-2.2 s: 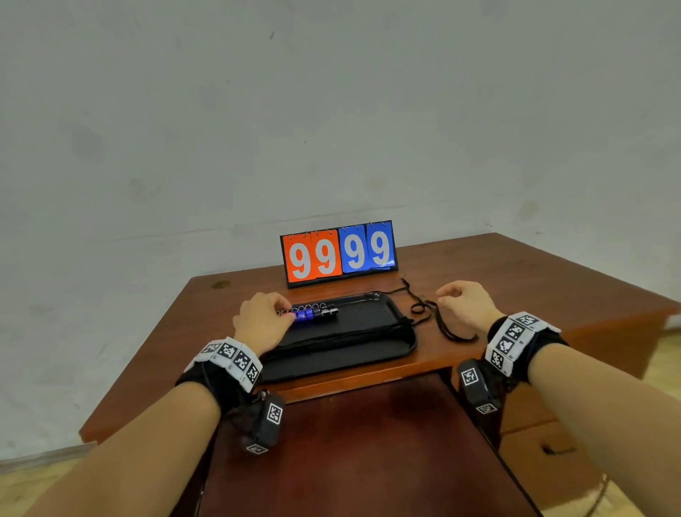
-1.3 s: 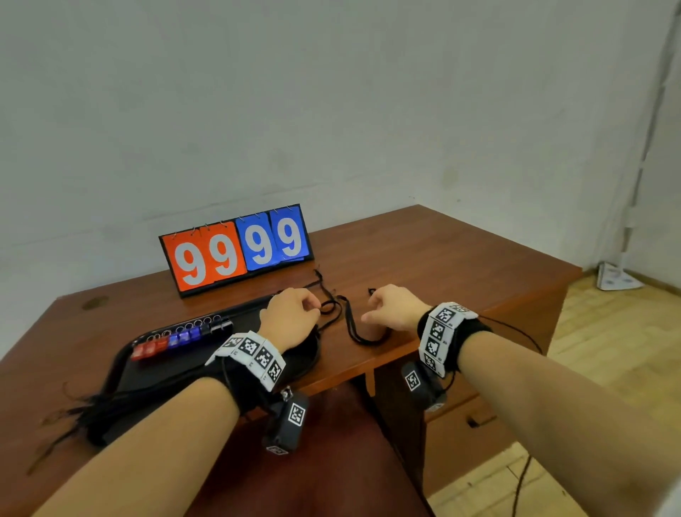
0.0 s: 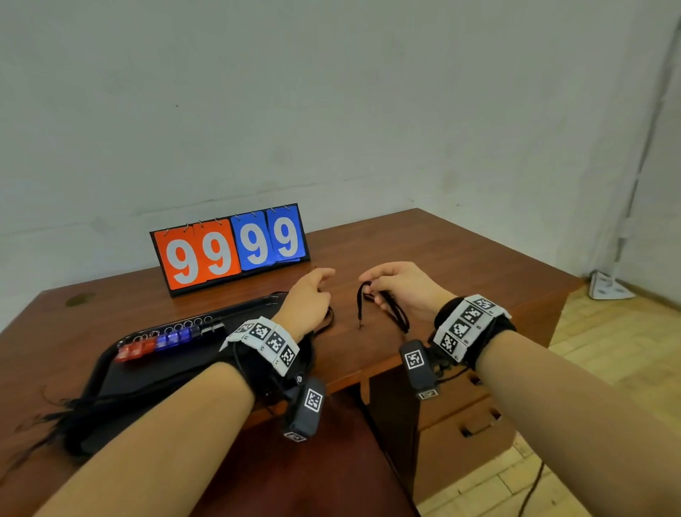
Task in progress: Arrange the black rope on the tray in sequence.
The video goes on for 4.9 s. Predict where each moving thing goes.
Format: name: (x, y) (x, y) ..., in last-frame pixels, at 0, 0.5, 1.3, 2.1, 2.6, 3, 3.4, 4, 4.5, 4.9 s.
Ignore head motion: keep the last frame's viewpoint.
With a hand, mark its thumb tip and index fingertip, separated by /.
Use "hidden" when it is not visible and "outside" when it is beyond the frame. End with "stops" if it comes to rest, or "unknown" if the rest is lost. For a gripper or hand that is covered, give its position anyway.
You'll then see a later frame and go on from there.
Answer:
black rope: (394, 307) (391, 312) (353, 324) (145, 339) (150, 343) (191, 361) (192, 370) (192, 373) hidden hidden
left hand: (323, 296)/(335, 271) (347, 303)/(352, 302) (280, 290)/(285, 289) (39, 355)/(44, 356) (9, 373)/(17, 372) (56, 382)/(64, 382) (57, 389)/(68, 391) (54, 390)/(72, 373) (174, 340)/(183, 336) (255, 304)/(263, 303)
right hand: (373, 286)/(362, 282) (374, 288)/(362, 284) (314, 297)/(306, 297) (237, 317)/(230, 317) (274, 316)/(267, 318) (298, 321)/(297, 325) (301, 325)/(295, 327) (306, 314)/(303, 323) (333, 310)/(327, 301) (332, 302)/(326, 291)

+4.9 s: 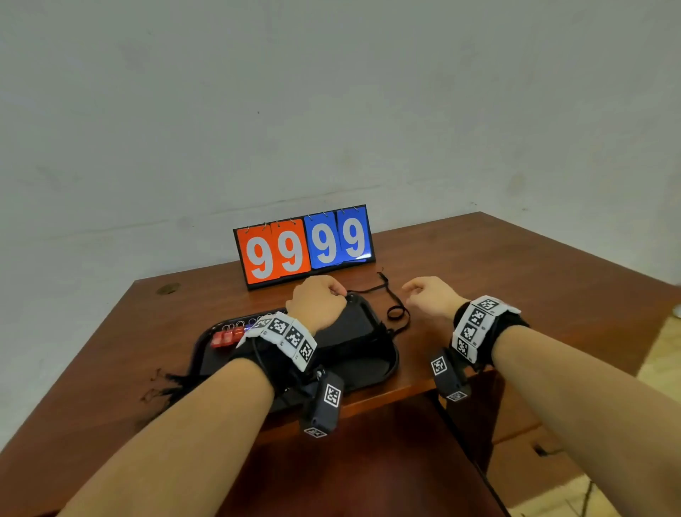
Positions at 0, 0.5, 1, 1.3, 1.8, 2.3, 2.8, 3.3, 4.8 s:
black rope: (396, 308) (396, 308) (382, 280) (386, 280) (407, 270) (442, 270) (474, 306) (461, 378) (255, 386)
left hand: (343, 300)/(352, 299) (357, 276)/(364, 273) (342, 276)/(350, 274) (338, 280)/(347, 279) (356, 269)/(362, 263) (395, 234)/(396, 221) (409, 234)/(415, 234) (287, 247)/(292, 246) (171, 374)/(176, 378)
right hand: (411, 302)/(403, 291) (388, 289)/(387, 282) (379, 278)/(392, 277) (386, 279)/(392, 285) (399, 250)/(397, 241) (413, 236)/(403, 234) (412, 247)/(402, 234) (387, 269)/(376, 257) (385, 332)/(383, 334)

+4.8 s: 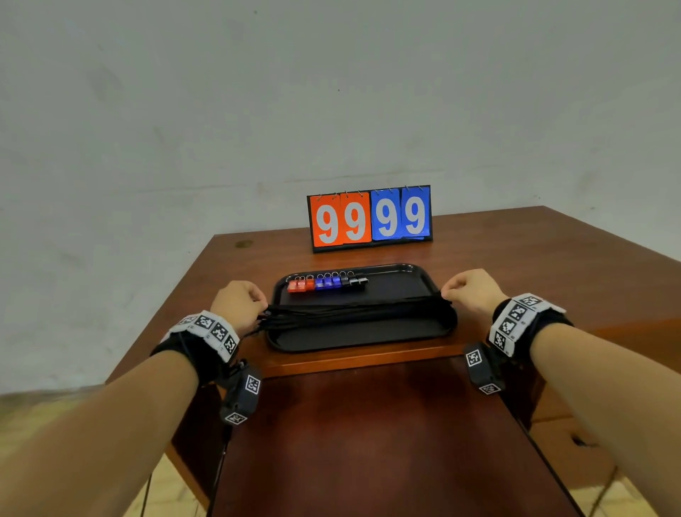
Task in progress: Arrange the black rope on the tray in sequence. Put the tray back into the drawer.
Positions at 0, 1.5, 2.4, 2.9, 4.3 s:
black tray: (360, 308) (357, 312) (366, 379) (375, 431) (371, 464)
left hand: (261, 304)/(266, 307) (272, 300)/(275, 303) (249, 369)/(255, 367) (236, 433)/(233, 436) (255, 465)/(251, 428)
right hand: (445, 297)/(443, 298) (438, 288)/(432, 291) (483, 368)/(471, 359) (511, 414)/(494, 397) (488, 443)/(470, 411)

